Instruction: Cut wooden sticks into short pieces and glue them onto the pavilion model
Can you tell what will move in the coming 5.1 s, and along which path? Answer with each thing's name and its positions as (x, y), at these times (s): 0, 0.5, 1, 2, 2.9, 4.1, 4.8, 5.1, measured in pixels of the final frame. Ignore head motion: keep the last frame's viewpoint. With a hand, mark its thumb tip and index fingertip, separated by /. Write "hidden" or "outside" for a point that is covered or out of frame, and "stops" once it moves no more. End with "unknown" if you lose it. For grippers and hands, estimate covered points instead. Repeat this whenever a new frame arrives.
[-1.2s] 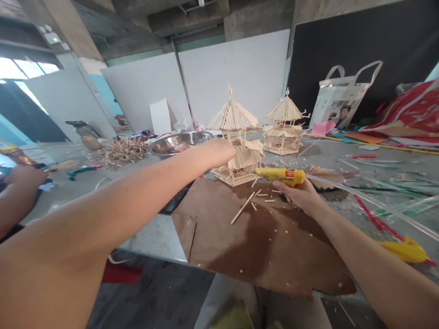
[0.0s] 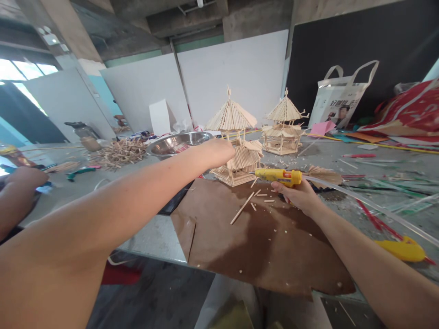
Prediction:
yellow hot glue gun: (281, 176) (281, 176) (281, 176) (281, 176) (281, 177) (253, 163) stops
right hand: (271, 184)/(272, 182) (271, 184)/(272, 182) (271, 184)/(272, 181) (271, 184)/(273, 184) (271, 183)/(273, 183) (244, 170)/(248, 172) stops

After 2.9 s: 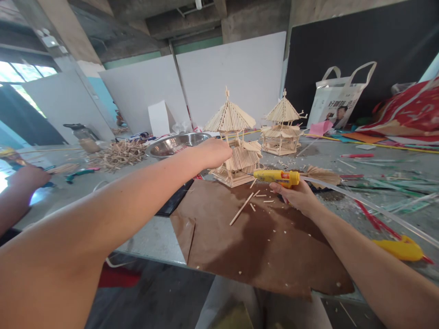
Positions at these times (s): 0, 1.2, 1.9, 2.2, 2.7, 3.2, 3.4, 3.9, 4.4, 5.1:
yellow hot glue gun: (279, 177) (252, 163) (251, 163) (251, 164) (252, 165) (259, 164) stops
right hand: (269, 184)/(272, 183) (242, 171)/(246, 173) (242, 171)/(246, 173) (241, 172)/(245, 174) (243, 171)/(246, 172) (250, 171)/(254, 175) stops

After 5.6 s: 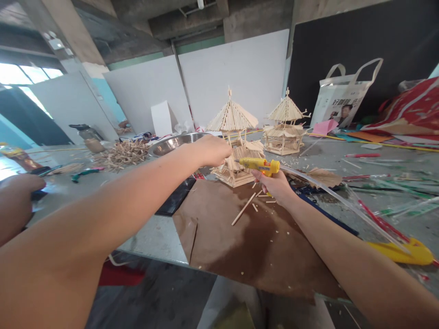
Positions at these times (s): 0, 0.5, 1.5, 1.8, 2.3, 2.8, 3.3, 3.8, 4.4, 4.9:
yellow hot glue gun: (262, 165) (265, 163) (293, 163) (293, 164) (293, 164) (295, 163) (296, 163) (297, 162) (293, 165) (292, 166)
short wooden stick piece: (270, 202) (270, 202) (270, 202) (270, 202) (270, 202) (270, 202) (270, 202) hidden hidden (256, 181)
left hand: (221, 162)/(223, 162) (219, 165)/(217, 169) (234, 172)/(232, 177) (225, 171)/(223, 174) (218, 171)/(217, 168) (215, 178)/(216, 172) (228, 197)/(232, 196) (271, 201)/(270, 200) (259, 193)/(264, 193) (262, 183)/(263, 185)
right hand: (253, 171)/(256, 175) (255, 169)/(258, 172) (284, 167)/(284, 173) (283, 168)/(284, 174) (282, 168)/(283, 173) (285, 167)/(286, 173) (287, 166)/(287, 171) (287, 166)/(287, 172) (282, 169)/(284, 174) (281, 171)/(284, 174)

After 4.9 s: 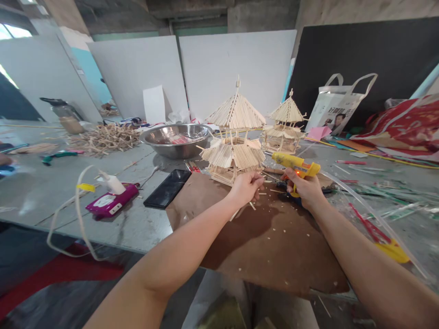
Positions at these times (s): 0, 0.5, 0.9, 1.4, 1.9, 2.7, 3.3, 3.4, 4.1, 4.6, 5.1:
short wooden stick piece: (259, 178) (271, 182) (262, 172) (259, 169) (259, 169) (259, 168) (259, 168) (259, 169) (263, 171) (232, 155) (236, 156)
left hand: (264, 180)/(265, 182) (272, 183)/(271, 181) (264, 176)/(263, 180) (258, 173)/(259, 176) (257, 172)/(259, 177) (256, 172)/(258, 178) (257, 171)/(258, 177) (257, 171)/(258, 177) (261, 173)/(261, 181) (230, 157)/(226, 162) (230, 155)/(229, 158)
right hand: (286, 169)/(287, 173) (276, 178)/(280, 180) (284, 171)/(287, 176) (296, 167)/(294, 177) (291, 170)/(294, 181) (289, 171)/(294, 180) (291, 170)/(295, 179) stops

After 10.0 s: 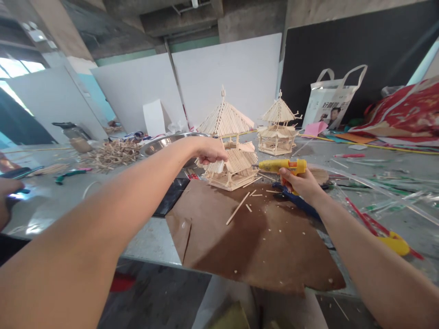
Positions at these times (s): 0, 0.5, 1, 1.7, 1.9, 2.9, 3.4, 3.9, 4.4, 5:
left hand: (225, 164)/(218, 157) (228, 163)/(226, 164) (228, 163)/(222, 166) stops

